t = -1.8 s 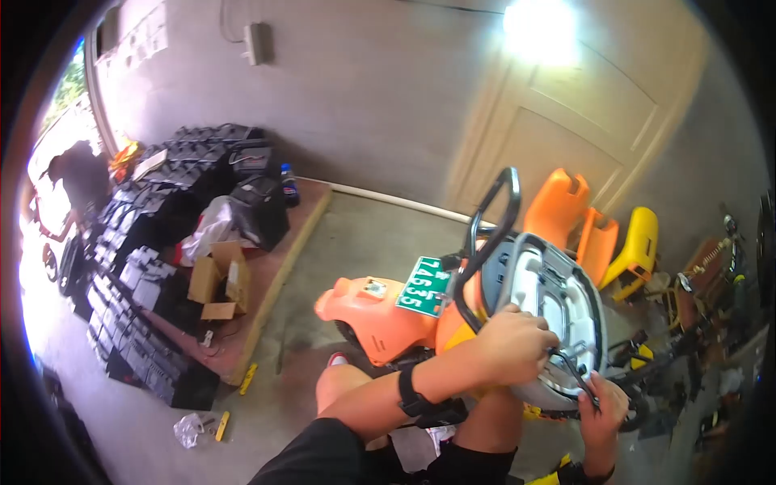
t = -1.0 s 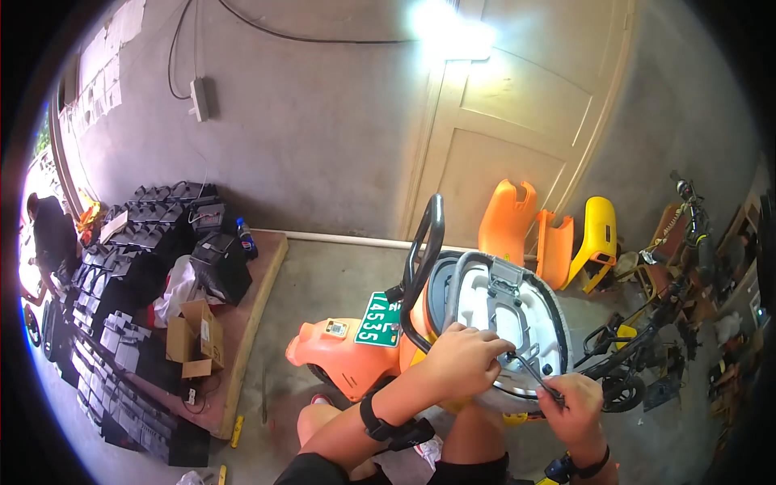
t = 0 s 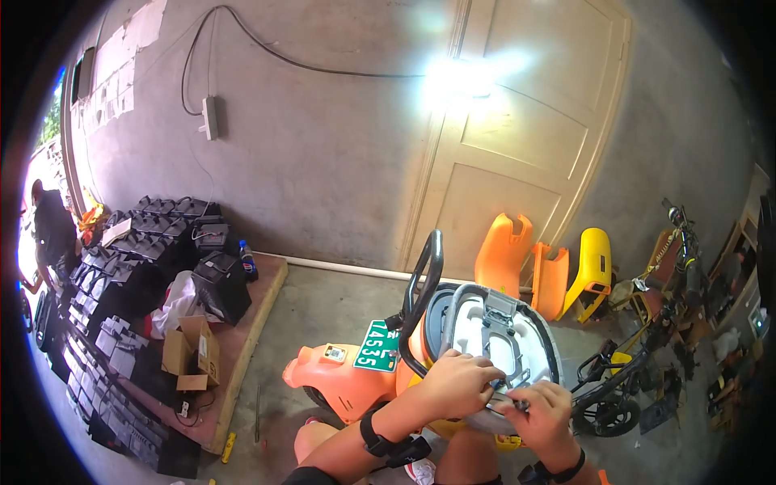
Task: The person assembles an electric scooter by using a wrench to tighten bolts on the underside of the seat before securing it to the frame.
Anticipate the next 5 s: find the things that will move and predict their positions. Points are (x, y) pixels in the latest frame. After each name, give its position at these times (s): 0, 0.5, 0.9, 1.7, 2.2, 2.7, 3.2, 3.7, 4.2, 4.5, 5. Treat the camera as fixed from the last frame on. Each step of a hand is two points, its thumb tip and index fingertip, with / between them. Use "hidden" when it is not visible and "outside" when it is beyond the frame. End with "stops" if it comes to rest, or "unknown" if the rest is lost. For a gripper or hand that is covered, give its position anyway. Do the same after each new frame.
L-shaped metal socket wrench: (509, 395) (502, 411) (531, 400) (504, 404) (523, 404) (531, 398) (535, 395) (533, 398) (551, 389) (543, 396) (526, 391)
left hand: (485, 389)/(499, 377) (486, 389)/(498, 379) (482, 388)/(496, 379) (486, 386)/(499, 374) (484, 387)/(497, 380) (483, 387)/(497, 376) (485, 387)/(498, 376) (486, 387)/(501, 373) (484, 385)/(509, 353) (486, 386)/(502, 366) (487, 386)/(509, 367)
right hand: (494, 408)/(513, 396) (484, 439)/(497, 423) (541, 415)/(543, 404) (490, 430)/(497, 415) (523, 430)/(527, 419) (542, 415)/(544, 408) (555, 404)/(560, 401) (550, 407)/(558, 407) (556, 407)/(569, 405) (537, 411)/(551, 401) (514, 417)/(522, 408)

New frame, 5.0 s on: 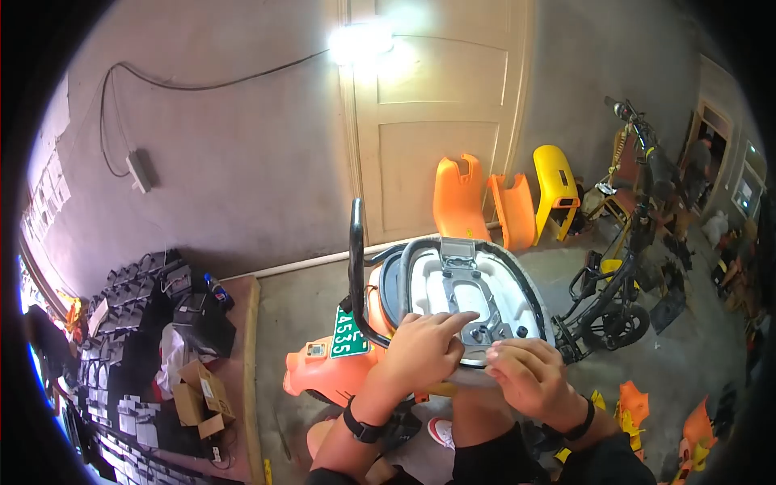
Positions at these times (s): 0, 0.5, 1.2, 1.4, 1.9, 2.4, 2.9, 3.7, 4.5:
L-shaped metal socket wrench: (492, 341) (478, 347) (510, 342) (553, 340) (535, 310) (516, 279) hidden hidden hidden
grey scooter seat with white underside: (470, 310) (464, 304) (460, 306) (459, 303) (458, 306) (457, 305) (450, 302) (425, 301) (424, 307)
left hand: (454, 343)/(473, 317) (455, 344)/(472, 332) (455, 343)/(463, 316) (456, 343)/(462, 318) (457, 341)/(461, 313) (454, 341)/(451, 305) (455, 337)/(458, 300) (441, 341)/(433, 341) (435, 350)/(432, 340)
right hand: (490, 371)/(491, 361) (479, 380)/(479, 371) (533, 355)/(539, 351) (562, 348)/(566, 348) (477, 331)/(476, 313) (483, 332)/(478, 326) (480, 333)/(481, 327) (481, 333)/(475, 325) (477, 331)/(473, 317)

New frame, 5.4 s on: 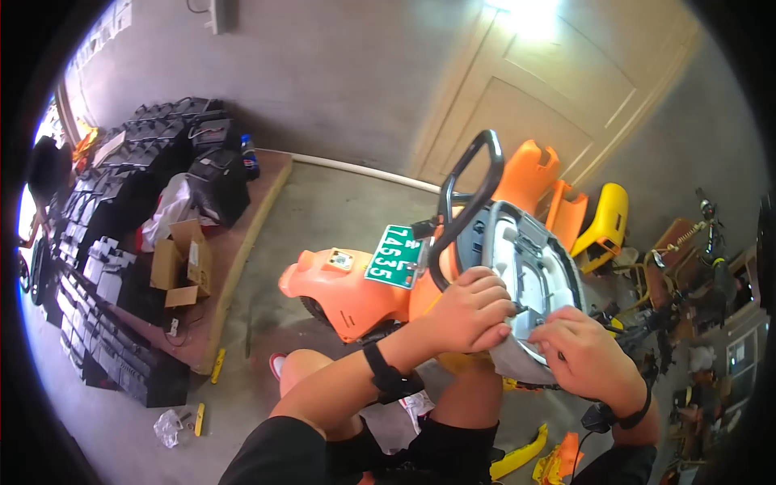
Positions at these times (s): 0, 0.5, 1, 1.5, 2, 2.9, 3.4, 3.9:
L-shaped metal socket wrench: hidden hidden hidden hidden (601, 303) (606, 288) (605, 291) hidden
grey scooter seat with white underside: (531, 289) (537, 291) (545, 292) (543, 292) (553, 301) (550, 298) (550, 297) (557, 305)
right hand: (550, 351)/(532, 339) (562, 317)/(551, 299) (546, 341)/(538, 330) (567, 313)/(562, 302) (553, 332)/(542, 319) (539, 326)/(542, 304) (552, 322)/(549, 317) (591, 402)/(594, 401)

